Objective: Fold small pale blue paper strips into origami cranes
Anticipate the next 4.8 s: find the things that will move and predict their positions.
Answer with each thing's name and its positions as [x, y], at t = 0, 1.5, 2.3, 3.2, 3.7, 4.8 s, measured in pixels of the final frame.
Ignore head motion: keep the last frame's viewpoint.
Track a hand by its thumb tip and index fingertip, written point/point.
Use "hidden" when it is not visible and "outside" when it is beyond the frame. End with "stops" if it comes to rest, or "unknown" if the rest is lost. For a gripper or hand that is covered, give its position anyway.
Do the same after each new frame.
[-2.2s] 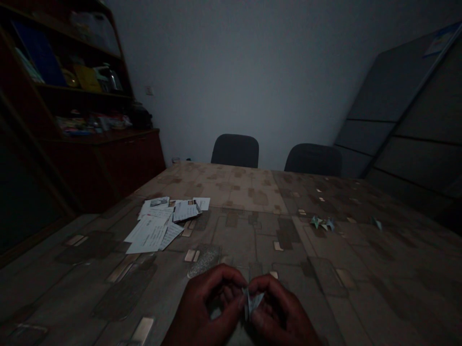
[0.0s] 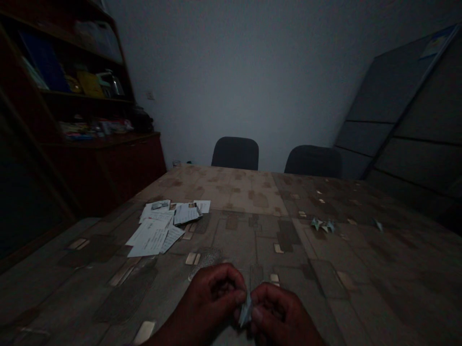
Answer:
pale blue origami paper crane: [245, 310] [246, 310] [252, 294] stops
left hand: [244, 296]/[242, 302] [240, 294]/[242, 307] [245, 305]/[246, 303] [246, 303]/[247, 285] [241, 293]/[245, 302] [247, 298]/[260, 291]
right hand: [252, 308]/[250, 314] [253, 309]/[253, 314] [258, 294]/[257, 299] [261, 301]/[258, 299] [255, 294]/[257, 305] [250, 302]/[250, 304]

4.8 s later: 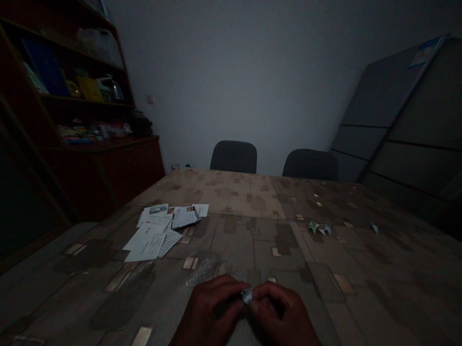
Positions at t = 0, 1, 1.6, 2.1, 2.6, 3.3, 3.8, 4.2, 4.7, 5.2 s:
left hand: [245, 302]/[258, 295] [251, 308]/[259, 315] [244, 305]/[245, 312] [245, 302]/[242, 306] [248, 305]/[244, 311] [246, 305]/[242, 312] [246, 300]/[241, 306] [247, 302]/[241, 306] [246, 302]/[242, 309] [241, 294]/[241, 302]
right hand: [247, 306]/[248, 309] [252, 304]/[250, 311] [254, 306]/[255, 314] [254, 299]/[257, 311] [254, 298]/[258, 312] [251, 305]/[259, 314] [251, 300]/[256, 308] [250, 298]/[255, 309] [248, 298]/[256, 295] [259, 292]/[258, 291]

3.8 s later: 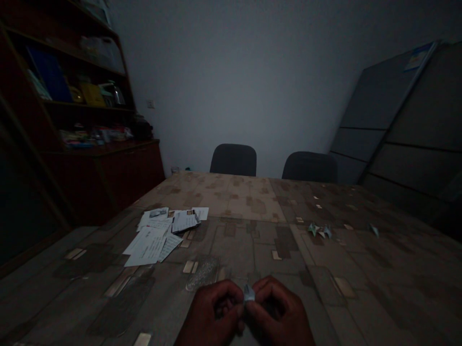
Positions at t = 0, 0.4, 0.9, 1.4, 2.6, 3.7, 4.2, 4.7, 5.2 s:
pale blue origami paper crane: [249, 294] [249, 294] [248, 293] [246, 296] [249, 319] [254, 326] [250, 323] [246, 315] [244, 309]
left hand: [246, 304]/[241, 311] [247, 306]/[242, 311] [246, 306]/[242, 314] [242, 298]/[241, 306] [237, 315]/[242, 315] [240, 323]/[248, 326] [239, 317]/[243, 320] [237, 309]/[242, 315] [235, 307]/[239, 311]
right hand: [251, 304]/[257, 313] [251, 303]/[256, 313] [248, 302]/[257, 300] [259, 296]/[259, 295] [262, 318]/[253, 308] [264, 321]/[251, 313] [261, 320]/[250, 316] [257, 315]/[242, 303] [253, 318]/[242, 303]

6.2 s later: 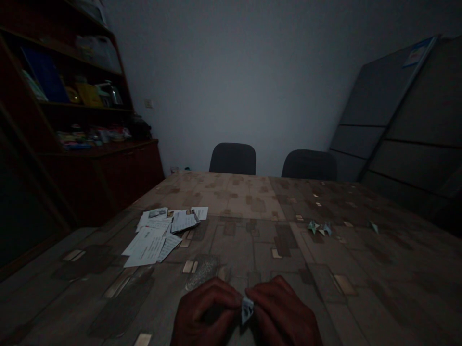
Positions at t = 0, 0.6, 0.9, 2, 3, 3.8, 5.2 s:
pale blue origami paper crane: [247, 309] [247, 305] [248, 306] [250, 309] [246, 327] [248, 313] [249, 319]
left hand: [233, 306]/[239, 315] [232, 307]/[239, 316] [235, 305]/[241, 312] [239, 311]/[245, 312] [247, 308]/[239, 319] [242, 290]/[243, 290] [245, 312]/[241, 319]
right hand: [256, 309]/[245, 300] [260, 305]/[254, 299] [261, 311]/[251, 306] [260, 311]/[255, 307] [254, 329]/[249, 330] [254, 313]/[256, 324] [261, 311]/[256, 318]

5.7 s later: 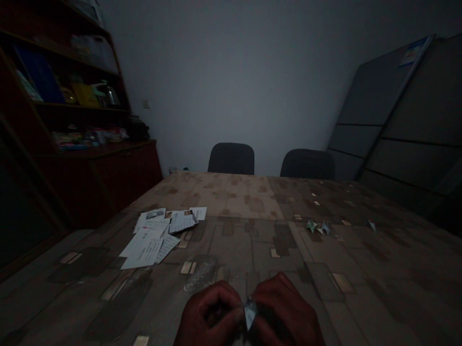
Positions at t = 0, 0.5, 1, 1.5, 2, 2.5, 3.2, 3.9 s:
pale blue origami paper crane: [250, 314] [250, 319] [251, 311] [250, 313] [252, 311] [250, 306] [248, 301] [253, 296]
left hand: [243, 310]/[237, 320] [241, 311]/[241, 325] [239, 311]/[240, 325] [239, 315]/[242, 329] [241, 314]/[244, 325] [240, 310]/[240, 321] [241, 304]/[239, 316] [248, 297]/[239, 293]
right hand: [253, 315]/[251, 311] [254, 316]/[249, 318] [252, 316]/[251, 325] [255, 319]/[252, 324] [255, 317]/[252, 318] [258, 314]/[253, 310] [255, 307]/[249, 303] [261, 285]/[259, 296]

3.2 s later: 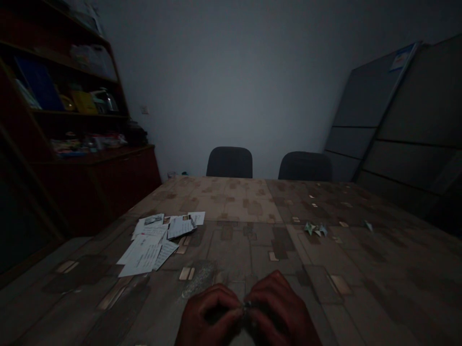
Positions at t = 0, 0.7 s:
left hand: [240, 310]/[238, 321] [246, 302]/[238, 298]
right hand: [253, 311]/[247, 308] [260, 289]/[258, 300]

